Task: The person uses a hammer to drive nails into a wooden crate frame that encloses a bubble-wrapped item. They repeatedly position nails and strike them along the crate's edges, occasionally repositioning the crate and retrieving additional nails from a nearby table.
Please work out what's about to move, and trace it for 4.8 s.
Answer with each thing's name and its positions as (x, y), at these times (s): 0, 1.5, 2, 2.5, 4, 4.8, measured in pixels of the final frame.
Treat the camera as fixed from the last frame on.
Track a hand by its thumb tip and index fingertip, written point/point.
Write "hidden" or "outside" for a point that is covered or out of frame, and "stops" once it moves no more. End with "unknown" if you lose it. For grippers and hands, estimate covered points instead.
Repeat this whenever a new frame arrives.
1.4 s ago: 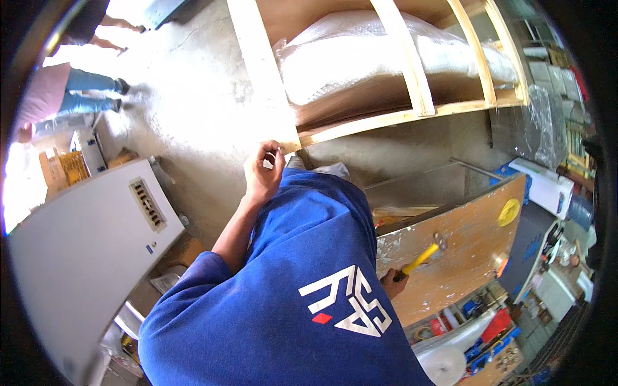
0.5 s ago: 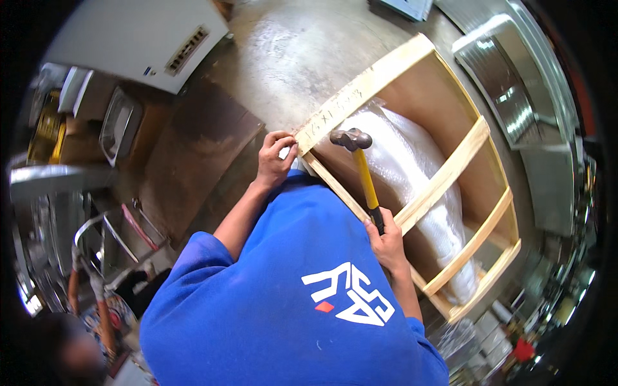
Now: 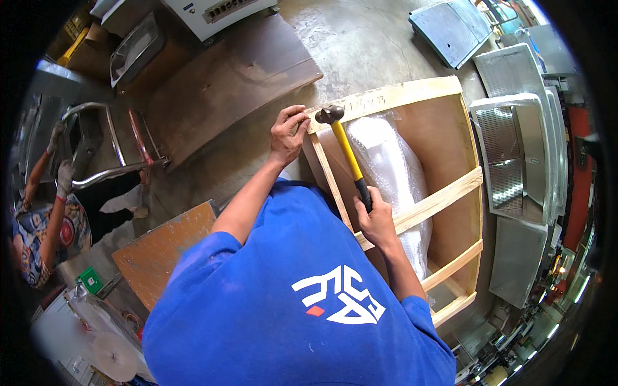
yellow-handled ball-peen hammer: (348, 152) (342, 149) (364, 142) (374, 146) (363, 195) (353, 271)
left hand: (307, 121)/(306, 116) (311, 138)/(311, 119) (309, 133)/(310, 114) (303, 113)/(308, 105) (346, 136)/(340, 106) (372, 89)/(377, 60)
right hand: (356, 198)/(363, 189) (351, 193)/(360, 186) (354, 189)/(364, 185) (359, 187)/(368, 186) (343, 231)/(349, 234) (323, 274)/(320, 277)

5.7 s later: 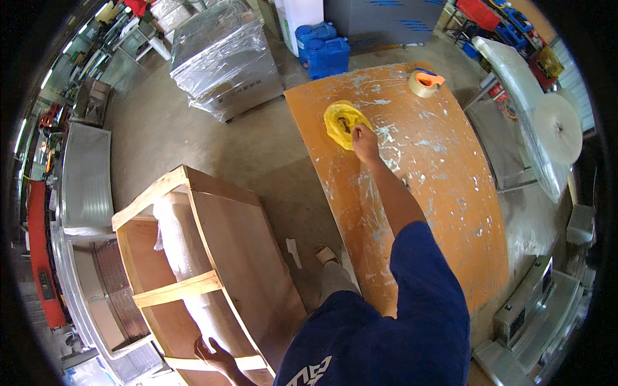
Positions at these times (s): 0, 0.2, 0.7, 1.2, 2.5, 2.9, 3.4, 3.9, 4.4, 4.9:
yellow-handled ball-peen hammer: hidden hidden hidden hidden (410, 219) (409, 208) (290, 264) outside outside outside
handful of nails: hidden hidden hidden hidden (361, 233) (325, 277) hidden hidden hidden hidden
left hand: (208, 338)/(198, 337) (220, 348)/(213, 348) (240, 313)/(230, 311) (250, 317)/(240, 317) (357, 218)/(364, 224) (320, 263)/(330, 273) outside outside outside outside
right hand: (353, 130)/(354, 128) (346, 128)/(348, 129) (338, 132)/(341, 127) (343, 133)/(343, 130) (380, 229)/(387, 216) (409, 224)/(416, 223) (298, 274)/(306, 265) outside outside outside

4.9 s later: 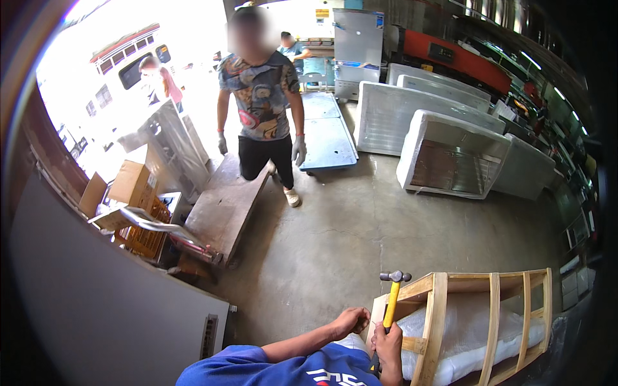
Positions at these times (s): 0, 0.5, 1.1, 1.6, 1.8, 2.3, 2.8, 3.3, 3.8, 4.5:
yellow-handled ball-peen hammer: (389, 312) (439, 240) (469, 240) (461, 243) (434, 248) (451, 249) (442, 273) (438, 316) (439, 316) (411, 291)
left hand: (364, 312)/(369, 318) (420, 240)/(423, 245) (454, 233)/(452, 237) (453, 244)/(452, 248) (444, 254)/(444, 259) (443, 246)/(444, 250) (437, 262)/(438, 268) (432, 305)/(432, 308) stops
right hand: (377, 322)/(378, 328) (425, 256)/(424, 265) (455, 235)/(451, 242) (452, 231)/(442, 237) (431, 235)/(420, 239) (446, 238)/(438, 244) (440, 263)/(432, 264) (433, 305)/(425, 306) (432, 303)/(424, 308) (403, 271)/(397, 281)

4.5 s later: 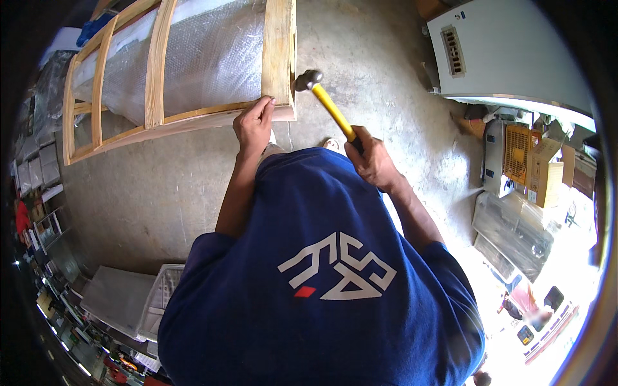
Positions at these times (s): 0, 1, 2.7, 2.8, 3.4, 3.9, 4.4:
yellow-handled ball-peen hammer: (335, 114) (327, 109) (326, 100) (326, 96) (323, 94) (322, 109) (324, 102)
left hand: (273, 103)/(270, 100) (281, 102)/(277, 97) (273, 111)/(274, 99) (273, 112)/(274, 100) (264, 102)/(257, 94) (269, 102)/(265, 100) (269, 100)/(267, 101)
right hand: (348, 147)/(350, 133) (357, 140)/(360, 128) (359, 125)/(362, 115) (360, 124)/(363, 113) (355, 126)/(360, 115) (352, 136)/(357, 125) (356, 133)/(360, 123)

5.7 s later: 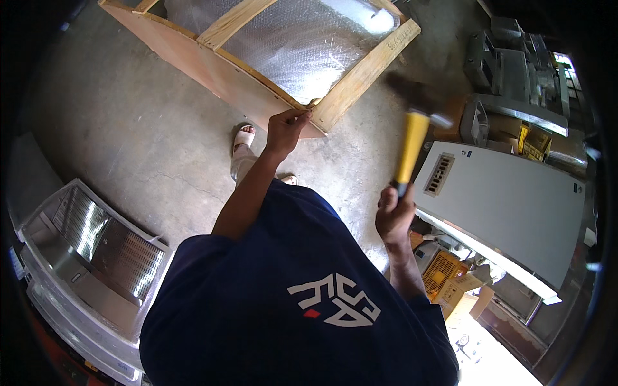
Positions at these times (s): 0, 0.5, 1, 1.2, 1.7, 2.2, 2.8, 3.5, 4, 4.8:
yellow-handled ball-peen hammer: (411, 147) (344, 162) (348, 138) (351, 112) (366, 95) (341, 91) (348, 125) (344, 158) (346, 151) (407, 173)
left hand: (310, 118)/(309, 118) (300, 118)/(305, 116) (304, 140)/(319, 128) (309, 129)/(323, 121) (299, 107)/(307, 111) (323, 141)/(325, 136) (305, 117)/(304, 113) (308, 118)/(306, 113) (307, 120)/(308, 111) (260, 134)/(268, 124)
right hand: (385, 189)/(388, 187) (354, 200)/(360, 200) (318, 178)/(335, 171) (312, 154)/(322, 153) (334, 132)/(336, 142) (329, 139)/(335, 148) (336, 166)/(339, 171) (343, 191)/(351, 191) (345, 189)/(354, 187) (359, 180)/(367, 181)

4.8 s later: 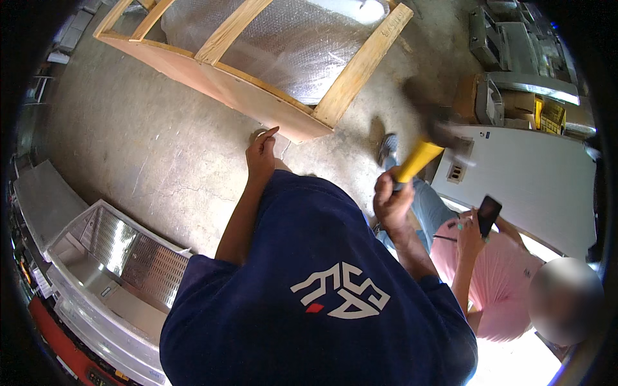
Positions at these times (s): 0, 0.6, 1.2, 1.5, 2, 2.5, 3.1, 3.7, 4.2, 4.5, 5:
yellow-handled ball-peen hammer: (418, 159) (369, 119) (381, 96) (377, 92) (337, 97) (343, 116) (366, 148) (380, 141) (373, 140) (425, 133) (363, 152)
left hand: (271, 139)/(278, 129) (291, 130)/(306, 120) (333, 114)/(348, 113) (317, 114)/(322, 114) (328, 135)/(328, 129) (322, 121)/(320, 117) (327, 122)/(325, 116) (328, 130)/(328, 116) (285, 139)/(282, 129) (265, 152)/(271, 140) (269, 153)/(280, 140)
right hand: (371, 172)/(379, 172) (345, 166)/(355, 166) (344, 144)/(345, 146) (355, 145)/(357, 153) (339, 151)/(347, 154) (348, 161)/(353, 161) (374, 184)/(379, 179) (381, 185)/(389, 176) (389, 176)/(397, 170) (390, 169)/(398, 168) (375, 190)/(382, 189)

